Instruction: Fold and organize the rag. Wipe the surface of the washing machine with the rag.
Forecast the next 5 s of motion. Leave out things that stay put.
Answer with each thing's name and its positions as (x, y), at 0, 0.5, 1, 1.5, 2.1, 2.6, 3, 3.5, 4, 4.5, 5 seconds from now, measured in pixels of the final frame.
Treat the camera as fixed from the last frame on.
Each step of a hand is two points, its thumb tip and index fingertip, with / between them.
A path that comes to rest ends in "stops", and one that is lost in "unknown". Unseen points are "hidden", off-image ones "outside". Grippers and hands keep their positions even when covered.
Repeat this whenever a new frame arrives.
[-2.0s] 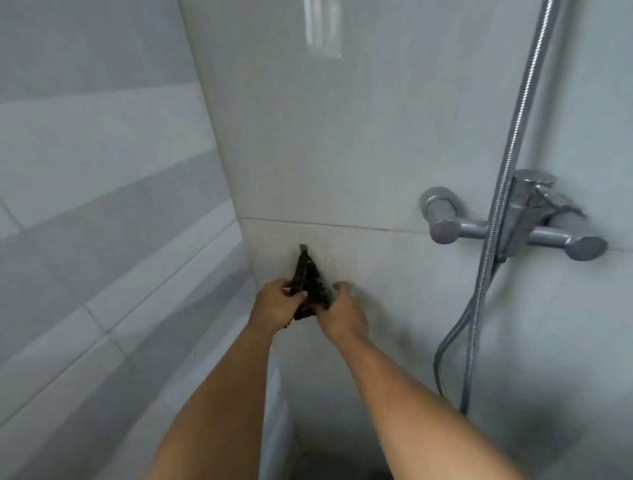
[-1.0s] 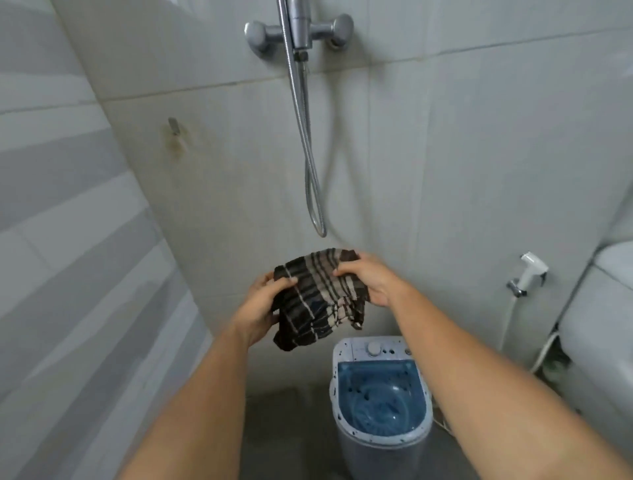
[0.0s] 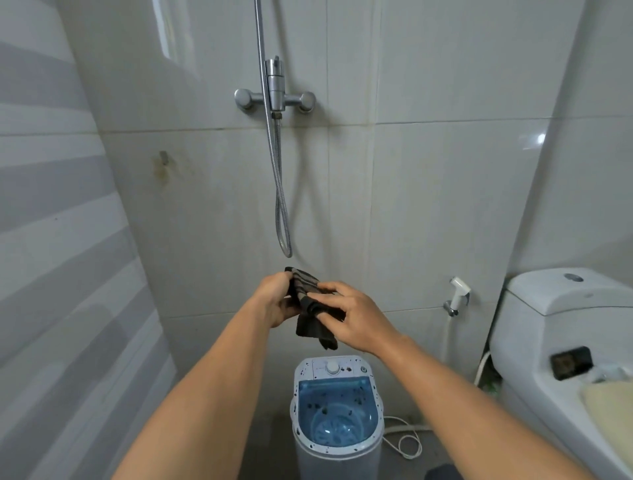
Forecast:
dark plaid rag: (313, 309) (321, 314) (351, 335) (333, 314) (333, 322) (339, 310) (341, 315) (353, 387) (324, 403) (304, 352) (302, 342)
left hand: (293, 282)/(305, 283) (301, 266)/(298, 274) (334, 322)/(330, 319) (317, 304)/(315, 305) (312, 331)/(310, 290) (333, 327)/(327, 322) (338, 320)/(340, 328) (302, 369)/(299, 382) (284, 409)/(281, 424) (287, 408)/(290, 411) (292, 412)/(296, 407)
right hand: (318, 312)/(308, 293) (313, 328)/(315, 300) (357, 304)/(349, 326) (358, 300)/(359, 323) (342, 330)/(341, 312) (357, 304)/(371, 307) (341, 311)/(339, 315) (342, 371)/(343, 385) (321, 394)/(321, 403) (302, 360)/(312, 348) (305, 349)/(306, 335)

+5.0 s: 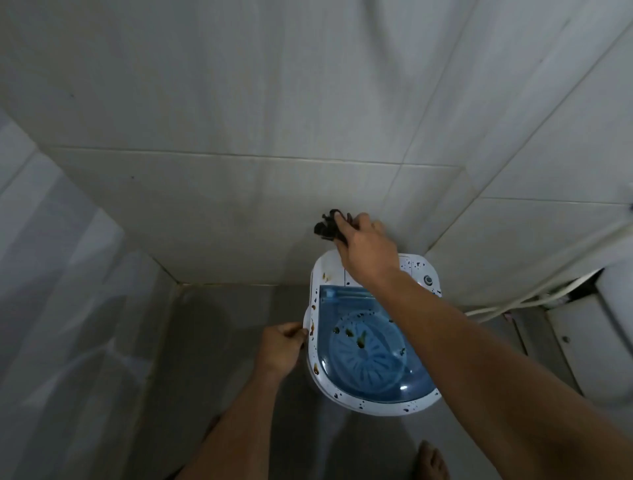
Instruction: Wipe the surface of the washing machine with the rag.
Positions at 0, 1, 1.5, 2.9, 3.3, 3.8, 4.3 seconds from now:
dark plaid rag: (333, 227) (339, 264) (351, 270) (338, 251) (350, 287) (377, 244) (427, 257)
right hand: (337, 240)/(340, 215) (354, 295)/(340, 264) (366, 295)/(352, 267) (354, 279)/(340, 246) (356, 323)/(351, 282) (395, 258)/(386, 241) (433, 287)/(429, 254)

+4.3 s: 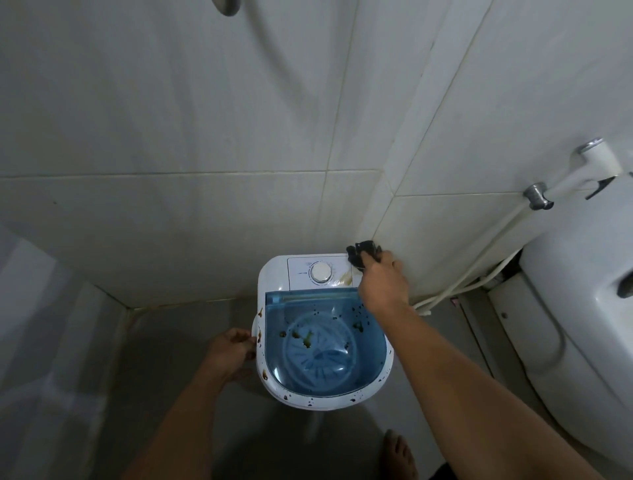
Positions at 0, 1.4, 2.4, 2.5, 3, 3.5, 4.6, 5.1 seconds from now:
dark plaid rag: (363, 254) (353, 286) (383, 291) (378, 274) (411, 287) (354, 259) (389, 308) (379, 389)
right hand: (371, 282)/(365, 251) (359, 320)/(351, 285) (395, 311)/(386, 290) (387, 289)/(379, 269) (418, 296)/(412, 281) (359, 273)/(358, 256) (386, 319)/(392, 301) (364, 405)/(380, 381)

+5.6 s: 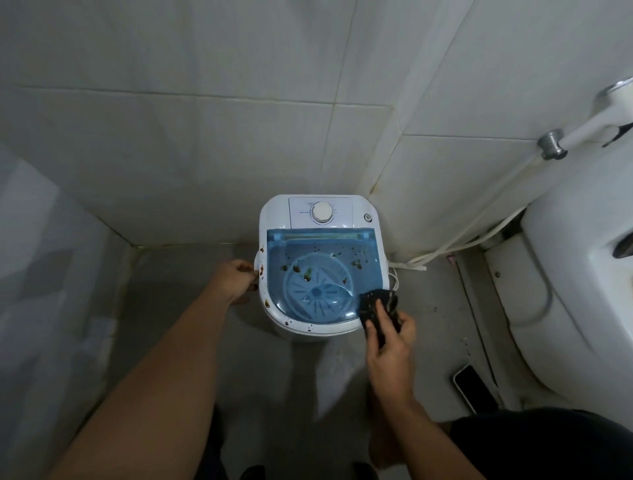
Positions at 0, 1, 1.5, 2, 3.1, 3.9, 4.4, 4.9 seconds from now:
dark plaid rag: (378, 310) (256, 219) (256, 265) (247, 233) (253, 235) (300, 229) (348, 233) (343, 232)
left hand: (258, 273)/(260, 270) (197, 232)/(233, 265) (203, 239)/(238, 265) (200, 241)/(235, 266) (257, 281)/(255, 281) (252, 281)/(258, 277) (257, 273)/(259, 276) (258, 269)/(256, 277)
right hand: (369, 327)/(380, 302) (266, 232)/(258, 217) (272, 274)/(256, 263) (260, 242)/(245, 229) (267, 247)/(257, 236) (314, 243)/(303, 222) (356, 249)/(351, 228) (351, 252)/(343, 228)

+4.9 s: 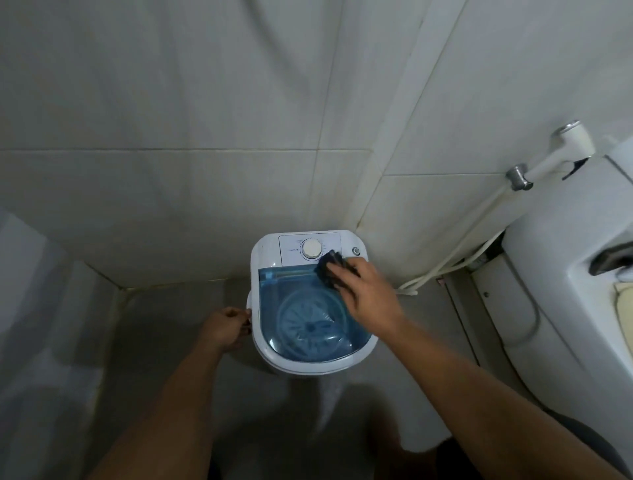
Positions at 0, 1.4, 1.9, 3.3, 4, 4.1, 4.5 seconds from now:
dark plaid rag: (332, 268) (358, 317) (302, 279) (255, 268) (259, 341) (280, 351) (362, 323)
left hand: (250, 309)/(249, 318) (250, 311)/(249, 316) (246, 305)/(249, 316) (222, 293)/(247, 316) (231, 286)/(253, 305) (229, 282)/(255, 304) (232, 281)/(256, 303)
right hand: (341, 288)/(332, 265) (357, 341)/(354, 314) (307, 297)/(303, 272) (271, 283)/(259, 252) (279, 355)/(261, 321) (300, 363)/(278, 329) (363, 345)/(370, 310)

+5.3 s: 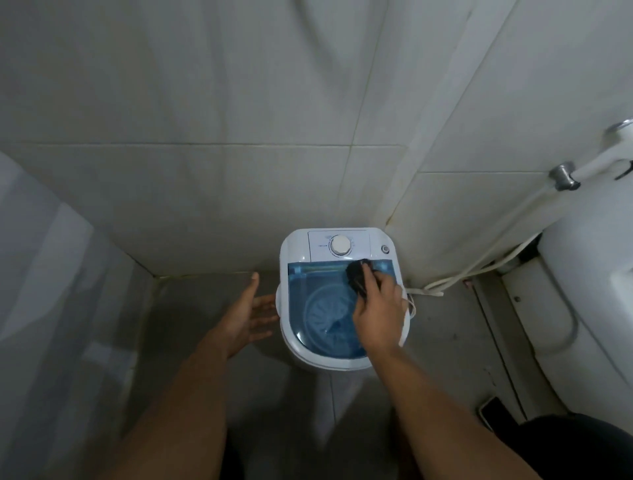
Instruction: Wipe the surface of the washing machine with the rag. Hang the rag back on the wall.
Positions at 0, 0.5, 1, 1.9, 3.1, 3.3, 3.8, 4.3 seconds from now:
dark plaid rag: (360, 276) (295, 240) (293, 386) hidden hidden hidden hidden hidden
left hand: (257, 273)/(284, 299) (248, 273)/(282, 300) (226, 278)/(248, 302) unknown
right hand: (361, 301)/(368, 268) (308, 261)/(301, 229) (318, 394)/(282, 369) unknown

